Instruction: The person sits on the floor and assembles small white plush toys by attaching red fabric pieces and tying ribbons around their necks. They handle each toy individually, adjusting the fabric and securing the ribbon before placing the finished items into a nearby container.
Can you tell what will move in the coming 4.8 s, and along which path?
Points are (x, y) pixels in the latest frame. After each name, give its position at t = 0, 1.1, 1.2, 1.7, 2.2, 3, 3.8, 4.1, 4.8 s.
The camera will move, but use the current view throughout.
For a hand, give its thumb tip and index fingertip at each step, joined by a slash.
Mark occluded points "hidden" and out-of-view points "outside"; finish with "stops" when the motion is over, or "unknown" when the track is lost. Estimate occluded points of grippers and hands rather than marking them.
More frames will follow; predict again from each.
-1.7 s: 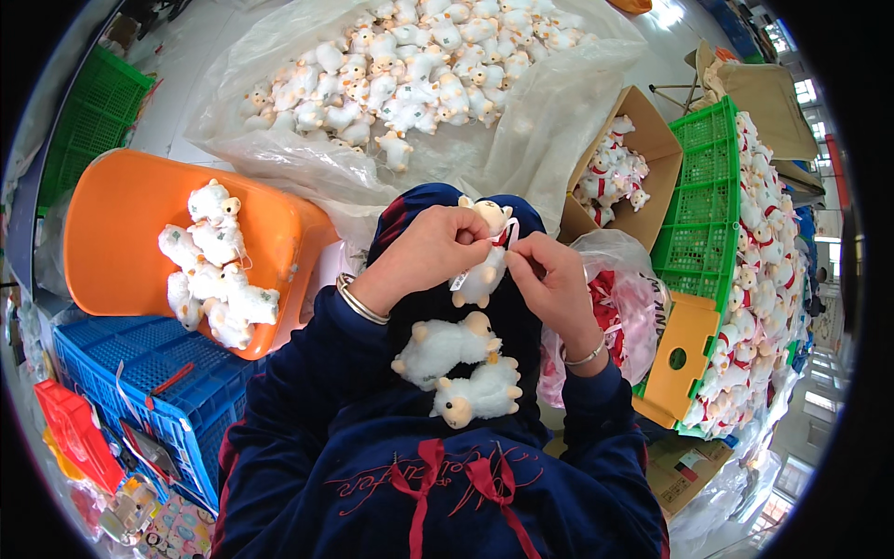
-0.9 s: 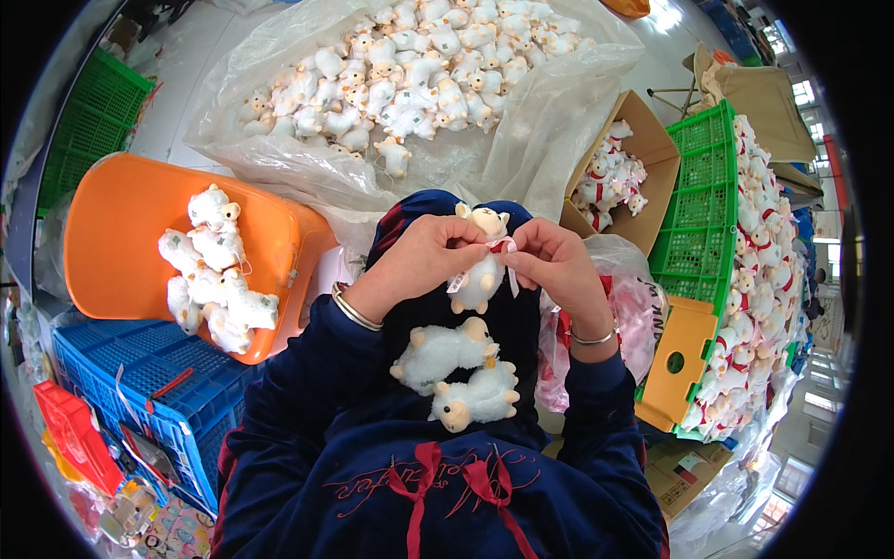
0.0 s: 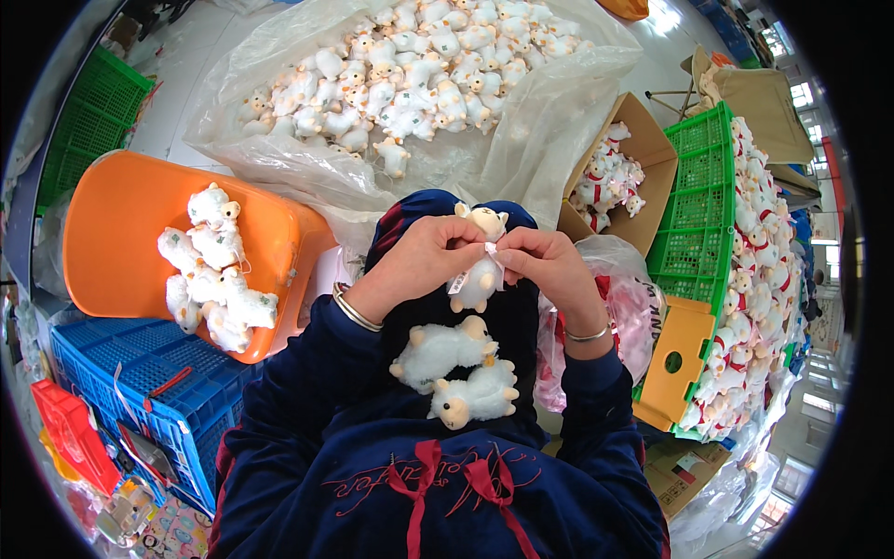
left hand: (484, 251)/(485, 252) (490, 254)/(481, 254) (488, 253)/(477, 255) (480, 248)/(480, 254) (480, 247)/(478, 252) (476, 253)/(472, 258) (474, 254)/(475, 244) (474, 254)/(477, 243) (471, 259)/(467, 254)
right hand: (498, 257)/(495, 254) (492, 238)/(497, 241) (491, 238)/(497, 241) (497, 255)/(492, 251) (489, 255)/(492, 249) (488, 263)/(491, 254) (489, 258)/(493, 250) (488, 258)/(492, 248) (500, 251)/(504, 237)

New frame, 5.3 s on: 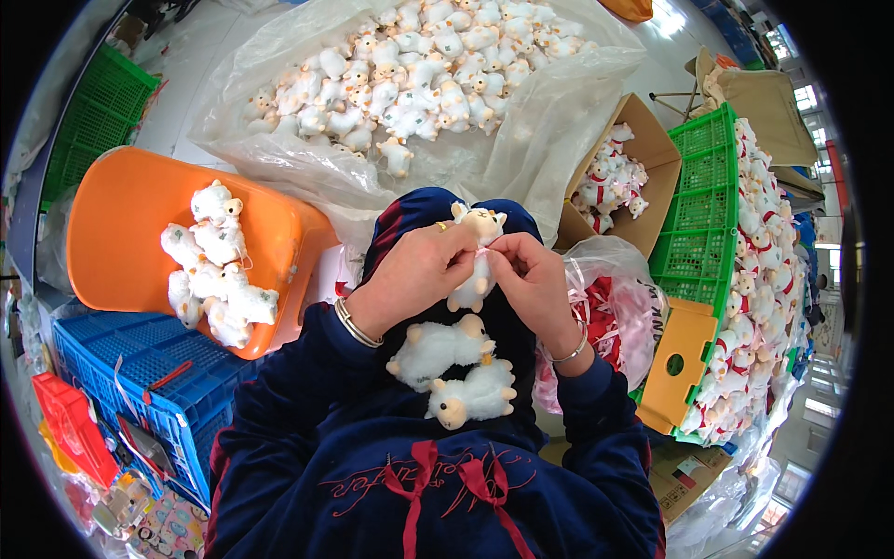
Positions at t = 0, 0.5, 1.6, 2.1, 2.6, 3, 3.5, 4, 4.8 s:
red fabric cape with pink ribbon: (485, 249) (488, 249) (483, 248) (486, 249) (494, 257) (501, 263) (490, 265) (485, 264) (481, 259)
left hand: (470, 258)/(465, 252) (471, 258)/(465, 247) (469, 258)/(459, 252) (475, 247)/(465, 254) (480, 256)/(469, 260) (485, 267)/(475, 265) (479, 270)/(468, 266) (471, 269)/(462, 268) (466, 256)/(450, 263)
right hand: (487, 257)/(490, 252) (511, 261)/(518, 263) (493, 258)/(491, 260) (493, 264)/(491, 260) (510, 261)/(508, 259) (510, 263)/(513, 268) (496, 270)/(496, 271) (495, 265)/(492, 269) (490, 272)/(490, 267)

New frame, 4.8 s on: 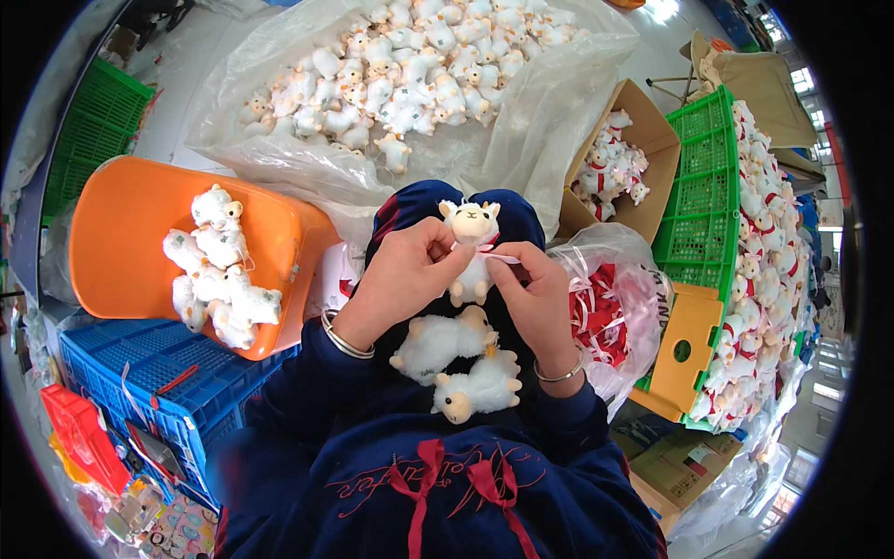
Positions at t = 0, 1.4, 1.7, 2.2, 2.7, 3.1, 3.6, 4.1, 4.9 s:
white plush alpaca: (471, 253) (494, 278) (497, 275) (456, 257) (458, 249) (460, 249) (467, 251) stops
red fabric cape with pink ribbon: (481, 250) (496, 293) (500, 292) (457, 268) (461, 254) (468, 259) (471, 256) (485, 263) (480, 262)
left hand: (465, 247)/(450, 255) (496, 301)/(469, 300) (499, 297)/(473, 297) (460, 279)/(440, 272) (454, 249)/(449, 263) (463, 254)/(450, 268) (472, 261)/(456, 268) (492, 270)/(467, 267) (482, 267)/(464, 271)
right hand: (491, 262)/(490, 258) (512, 286)/(515, 293) (513, 275)/(513, 283) (471, 262)/(478, 268) (471, 254)/(476, 256) (478, 252)/(475, 259) (487, 250)/(483, 259) (501, 259)/(502, 267) (494, 255)/(495, 257)

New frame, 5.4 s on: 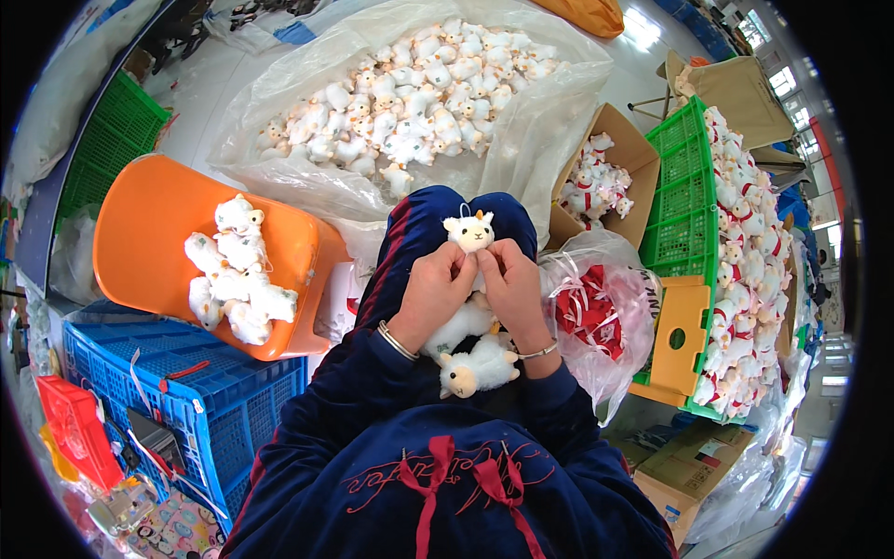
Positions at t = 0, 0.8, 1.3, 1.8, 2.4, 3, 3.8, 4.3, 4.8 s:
white plush alpaca: (471, 249) (466, 253) (466, 255) (465, 253) (490, 247) (500, 251) (631, 160) hidden hidden
red fabric cape with pink ribbon: (476, 258) (468, 258) (471, 263) (469, 259) (489, 250) (498, 252) (633, 157) hidden hidden
left hand: (474, 257)/(461, 267) (471, 261)/(457, 271) (464, 278)/(444, 258) (467, 290)/(457, 255) (485, 300)/(473, 249) (486, 292)/(481, 260) (434, 263)/(436, 246) (475, 330)/(473, 279) (466, 315)/(455, 278)
right hand: (484, 252)/(486, 257) (483, 248)/(484, 257) (502, 257)/(499, 245) (475, 298)/(486, 253) (492, 292)/(514, 247) (495, 289)/(524, 264) (647, 239)/(664, 222) (569, 311)/(573, 306) (625, 290)/(618, 291)

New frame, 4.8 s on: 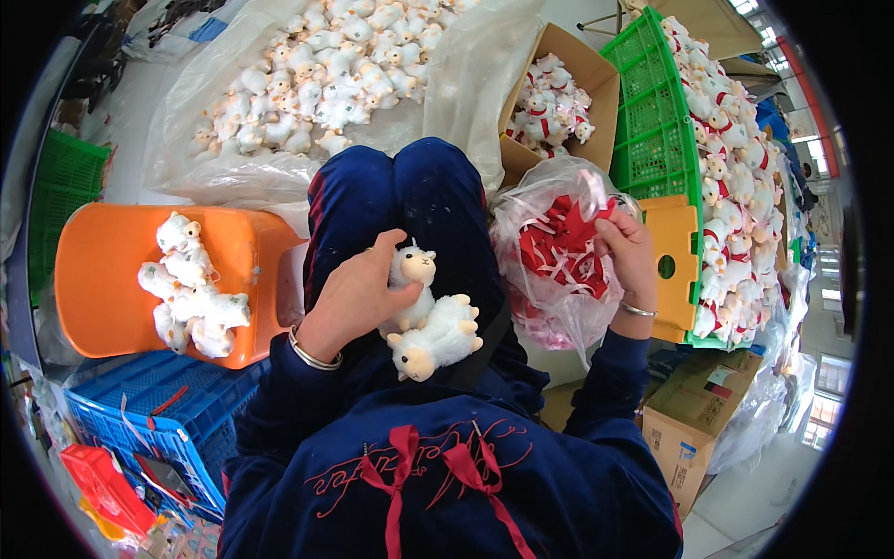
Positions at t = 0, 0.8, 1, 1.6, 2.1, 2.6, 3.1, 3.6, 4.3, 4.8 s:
white plush alpaca: (409, 286) (394, 289) (394, 289) (394, 289) (394, 289) (394, 289) (391, 289) (373, 282) (379, 268) (371, 252)
red fabric cape with pink ribbon: (605, 217) (382, 224) (367, 225) (397, 240) (409, 197) (384, 195) (322, 183) (387, 204) (412, 224) (417, 228)
red fabric cape with pink ribbon: hidden (418, 292) (429, 288) (443, 289) stops
left hand: (414, 282)/(396, 242) (374, 245)/(384, 239) (353, 236)/(364, 241) (379, 237)/(389, 243) (369, 211)/(362, 203) (363, 209)/(372, 197) (296, 189)/(307, 172) (353, 228)/(359, 209) (407, 280)/(398, 235) (399, 279)/(395, 239)
right hand: (597, 222)/(589, 224) (435, 231)/(430, 236) (459, 237)/(465, 218) (412, 254)/(410, 231) (428, 212)/(422, 217) (415, 200)/(415, 202) (403, 274)/(397, 241) (423, 314)/(409, 271) (414, 316)/(409, 294) (448, 185)/(442, 159)

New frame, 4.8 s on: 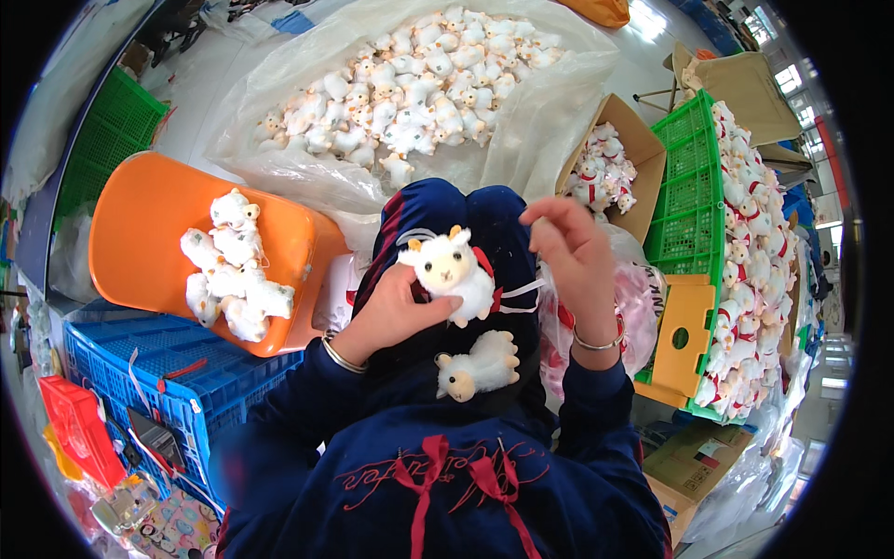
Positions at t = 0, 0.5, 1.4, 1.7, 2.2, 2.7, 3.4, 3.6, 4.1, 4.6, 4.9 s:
white plush alpaca: (454, 277) (464, 269) (475, 233) (476, 234) (479, 228) (472, 229) (472, 233) (470, 233) (466, 233) (475, 240) (470, 233)
red fabric cape with pink ribbon: (482, 264) (429, 281) hidden hidden hidden hidden (502, 250) (496, 253) (493, 254) (498, 256) (490, 255)
left hand: (457, 307)/(460, 270) (464, 296)/(471, 267) (467, 259)/(456, 247) (463, 266)/(453, 247) (456, 245)/(457, 238) (467, 254)/(448, 248) (462, 262)/(436, 260) (458, 261)/(440, 260) (446, 249)/(439, 255) (463, 265)/(448, 261) (461, 255)/(452, 248)
right hand: (523, 234)/(521, 210) (494, 278)/(479, 258) (502, 248)/(505, 248) (504, 244)/(507, 246) (475, 251)/(492, 243) (483, 244)/(493, 243) (493, 263)/(512, 256) (486, 264)/(502, 256) (468, 265)/(490, 257) (488, 260)/(495, 260) (482, 253)/(487, 250)

